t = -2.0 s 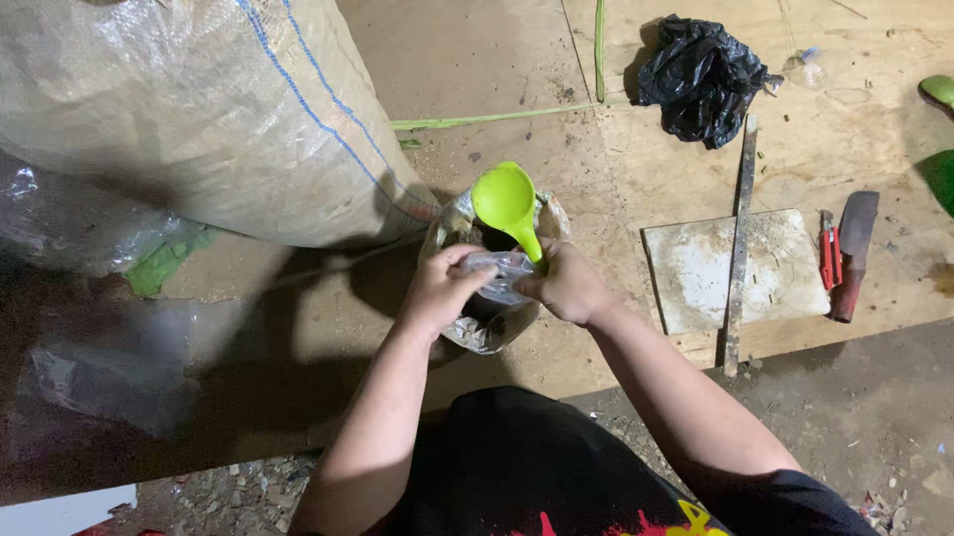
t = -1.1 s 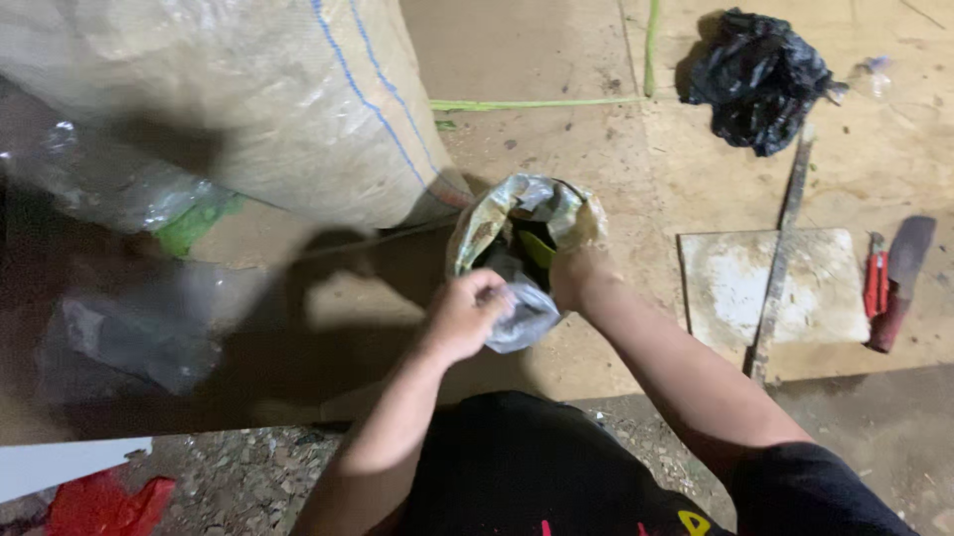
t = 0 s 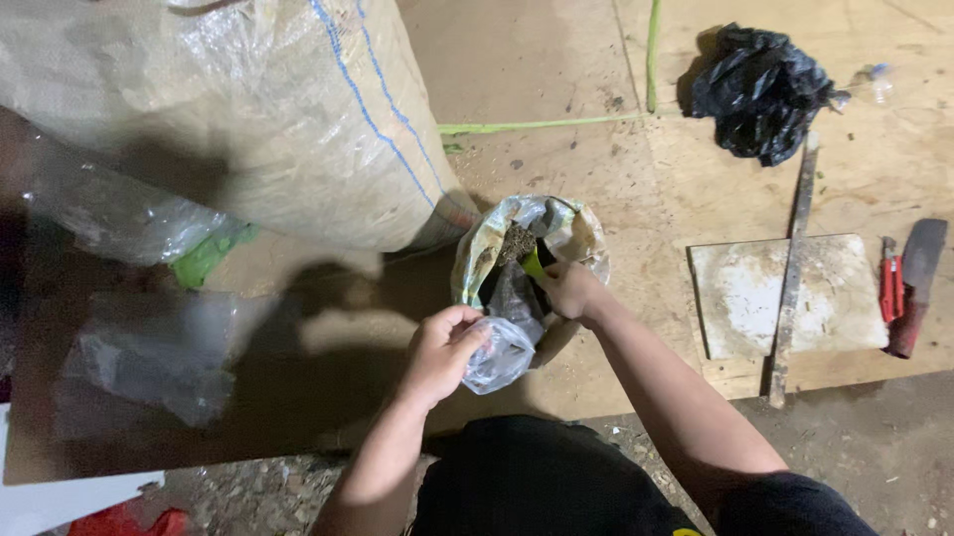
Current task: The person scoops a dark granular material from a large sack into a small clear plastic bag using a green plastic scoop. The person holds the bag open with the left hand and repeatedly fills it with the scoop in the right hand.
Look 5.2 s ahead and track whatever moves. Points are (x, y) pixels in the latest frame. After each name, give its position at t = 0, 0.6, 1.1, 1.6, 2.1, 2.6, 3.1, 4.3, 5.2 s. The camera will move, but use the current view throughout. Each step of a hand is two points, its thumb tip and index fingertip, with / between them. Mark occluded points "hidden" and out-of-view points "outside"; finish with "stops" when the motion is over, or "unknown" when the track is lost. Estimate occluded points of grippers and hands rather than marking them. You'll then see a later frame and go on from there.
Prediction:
lime green plastic scoop: (531, 262) (567, 256) (575, 263) (539, 283) (525, 260) (529, 259) (534, 255) (566, 198) (606, 181)
small clear plastic bag: (501, 344) (501, 333) (502, 293) (498, 296) (497, 290) (497, 285) (496, 278) (518, 281) (522, 273)
left hand: (487, 330)/(489, 328) (482, 314)/(486, 313) (489, 267)/(489, 272) (481, 251)/(475, 254) (483, 252)/(480, 256) (459, 252)/(464, 245) (462, 250)/(469, 243) (502, 262)/(498, 263) (481, 253)/(501, 250)
right hand: (538, 277)/(540, 283) (582, 275)/(579, 282) (607, 283)/(598, 275) (572, 292)/(574, 277) (549, 294)/(562, 313) (557, 277)/(577, 299) (568, 286)/(584, 254) (552, 270)/(567, 260) (557, 258)/(583, 252)

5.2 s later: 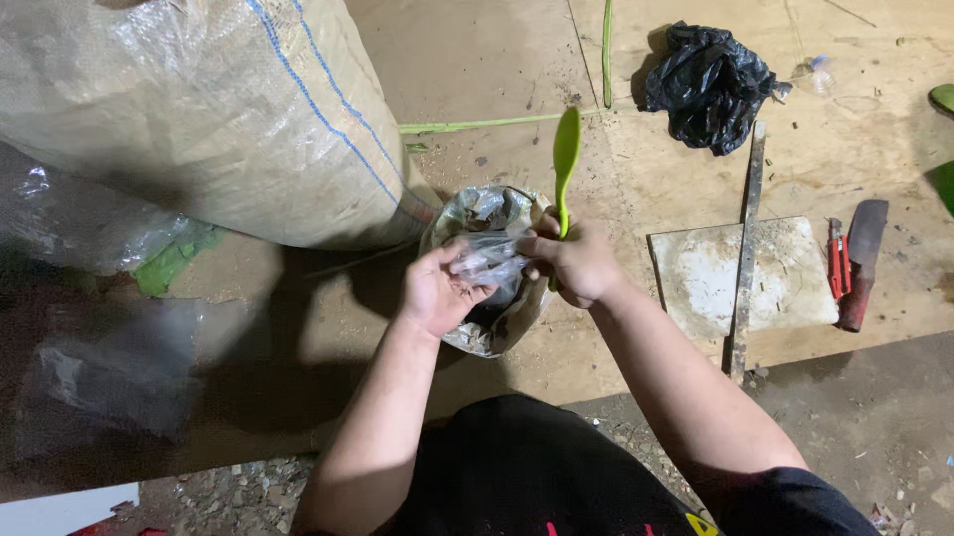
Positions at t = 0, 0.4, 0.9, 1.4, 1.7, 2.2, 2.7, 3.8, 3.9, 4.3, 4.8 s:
lime green plastic scoop: (563, 167) (570, 163) (537, 179) (521, 183) (519, 210) (504, 239) (495, 256) (541, 238) (551, 230) (542, 250) (526, 263)
small clear plastic bag: (490, 261) (498, 260) (483, 266) (487, 271) (478, 283) (483, 328) (478, 330) (483, 292) (487, 285) stops
left hand: (451, 244)/(471, 241) (489, 269)/(477, 236) (460, 238)/(469, 234) (477, 251)/(470, 246) (458, 260)/(457, 259) (468, 309)/(466, 314) (461, 319)/(460, 325) (462, 268)/(466, 277) (467, 262)/(469, 269) (471, 239)/(480, 241) (471, 242)/(475, 239)
right hand: (522, 243)/(546, 236) (531, 240)/(552, 224) (512, 265)/(522, 250) (508, 274)/(515, 254) (538, 231)/(554, 258) (508, 266)/(515, 260) (511, 271)/(518, 275) (566, 249)/(563, 259) (578, 241)/(568, 250) (568, 261)/(564, 256) (538, 266)/(568, 291)

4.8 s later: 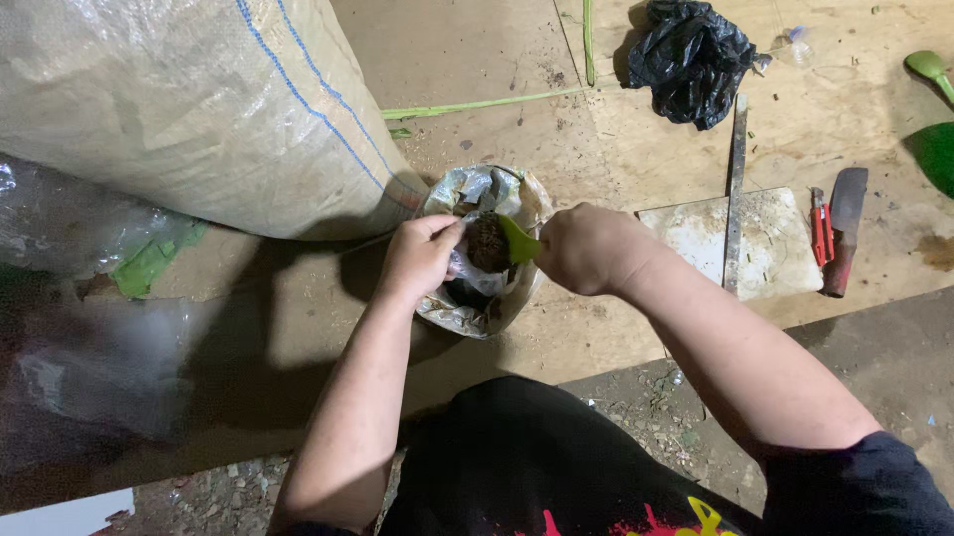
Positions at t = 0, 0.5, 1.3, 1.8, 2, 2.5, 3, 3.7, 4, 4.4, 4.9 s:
lime green plastic scoop: (519, 244) (507, 254) (500, 222) (516, 169) (512, 158) (505, 173) (504, 182) (476, 220) (477, 250) (471, 249) (507, 232)
small clear plastic bag: (480, 265) (487, 271) (479, 258) (480, 255) (478, 249) (478, 248) (471, 257) (483, 320) (484, 322) (481, 312) (484, 303)
left hand: (461, 226)/(465, 224) (466, 241)/(468, 237) (454, 227)/(458, 223) (454, 231)/(458, 221) (454, 231)/(456, 227) (460, 231)/(468, 233) (421, 245)/(443, 238) (467, 309)/(465, 311) (467, 314)/(468, 324) (460, 305)/(465, 309) (456, 285)/(462, 289)
right hand: (530, 247)/(561, 272) (536, 262)/(538, 264) (535, 242)/(550, 246) (508, 239)/(534, 220) (502, 233)/(512, 216) (502, 243)/(502, 201) (509, 256)/(508, 226) (497, 247)/(500, 249) (501, 261)/(506, 258) (488, 247)/(493, 252) (530, 238)/(536, 254)

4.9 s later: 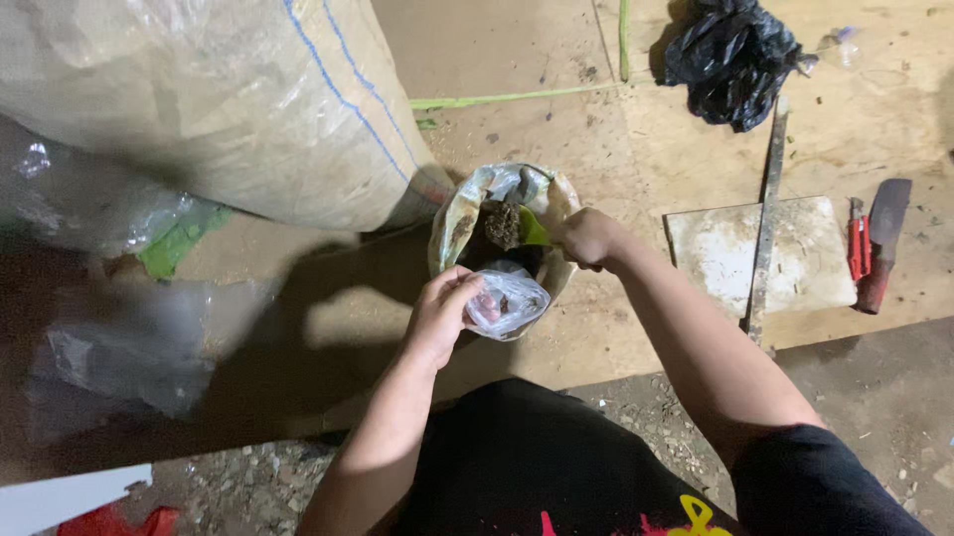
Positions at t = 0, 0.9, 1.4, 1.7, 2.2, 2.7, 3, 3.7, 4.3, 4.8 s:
lime green plastic scoop: (531, 229) (552, 271) (531, 261) (532, 247) (532, 223) (536, 233) (547, 189) (522, 184) (541, 148) (556, 173)
small clear plastic bag: (505, 301) (508, 283) (510, 274) (492, 264) (501, 259) (494, 257) (499, 258) (517, 253) (521, 251) (520, 263)
left hand: (478, 281)/(483, 286) (497, 249)/(497, 253) (496, 246)/(497, 251) (487, 239)/(489, 249) (472, 238)/(474, 238) (462, 240)/(467, 240) (468, 241)/(473, 236) (499, 238)/(485, 230) (521, 246)/(523, 236) (489, 231)/(500, 238)
right hand: (554, 236)/(559, 254) (557, 266)/(592, 283) (566, 263)/(574, 263) (523, 271)/(541, 258) (574, 229)/(594, 261) (575, 256)/(589, 244) (550, 244)/(565, 241) (546, 239)/(545, 214) (543, 236)/(545, 208) (544, 247)/(545, 230)

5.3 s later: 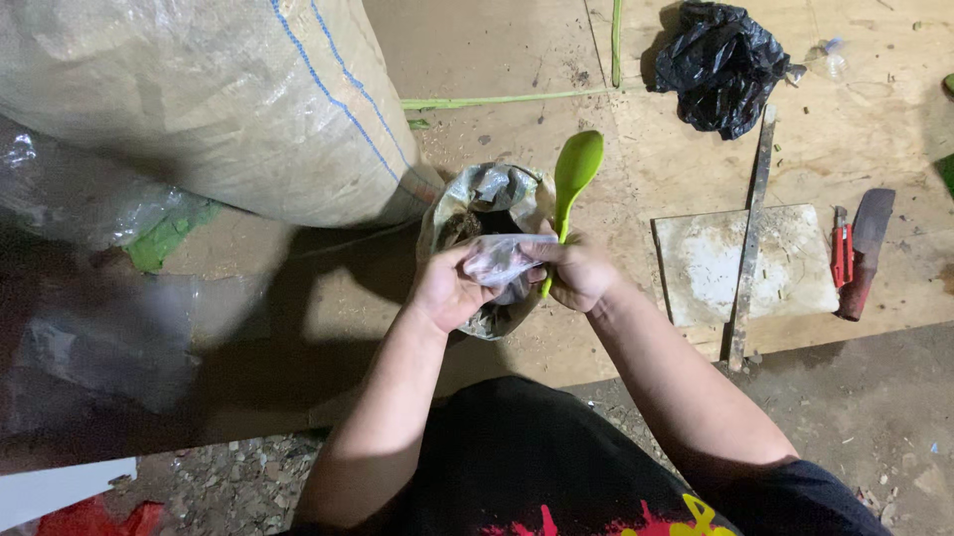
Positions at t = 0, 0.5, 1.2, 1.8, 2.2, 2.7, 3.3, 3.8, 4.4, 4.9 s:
lime green plastic scoop: (569, 182) (525, 191) (548, 183) (517, 192) (523, 186) (493, 217) (485, 239) (494, 237) (545, 224) (521, 256)
small clear plastic bag: (505, 262) (505, 271) (497, 262) (495, 270) (469, 274) (457, 283) (463, 282) (462, 277) (466, 256) (479, 263)
left hand: (471, 240)/(491, 238) (502, 265)/(501, 234) (501, 259)/(485, 220) (487, 243)/(492, 247) (463, 249)/(465, 249) (446, 259)/(445, 263) (455, 259)/(454, 267) (445, 249)/(449, 249) (455, 241)/(456, 242) (476, 225)/(480, 221)
right hand: (525, 241)/(526, 236) (515, 261)/(509, 251) (531, 260)/(535, 245) (519, 269)/(523, 245) (552, 210)/(547, 208) (505, 242)/(507, 240) (508, 258)/(510, 254) (507, 248)/(514, 252) (578, 232)/(574, 235) (548, 251)/(552, 259)

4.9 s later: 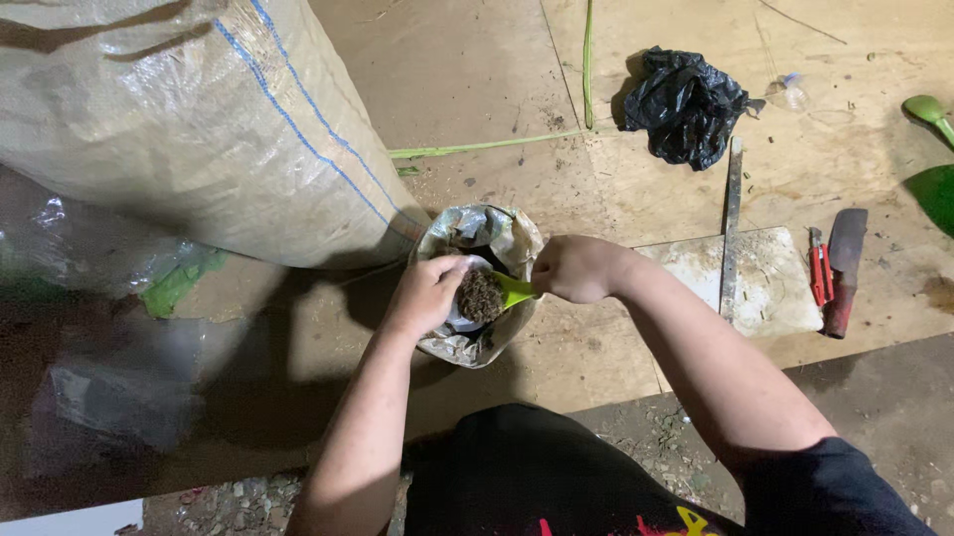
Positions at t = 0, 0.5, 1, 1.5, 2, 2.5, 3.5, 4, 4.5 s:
lime green plastic scoop: (508, 290) (501, 283) (488, 264) (516, 258) (487, 263) (480, 230) (527, 220) (520, 219) (518, 204)
small clear plastic bag: (471, 298) (475, 303) (478, 292) (468, 277) (466, 278) (468, 280) (478, 274) (482, 284) (488, 282)
left hand: (466, 264)/(470, 260) (475, 281)/(476, 282) (477, 266)/(485, 261) (445, 255)/(449, 250) (438, 253)/(449, 246) (439, 250)/(454, 245) (443, 258)/(472, 255) (429, 251)/(443, 247) (477, 269)/(476, 273)
right hand: (531, 284)/(537, 291) (531, 280)/(541, 286) (525, 273)/(533, 272) (556, 259)/(575, 292) (518, 279)/(528, 264) (487, 277)/(508, 271) (520, 246)/(505, 250) (508, 267)/(504, 257) (502, 283)/(497, 249)

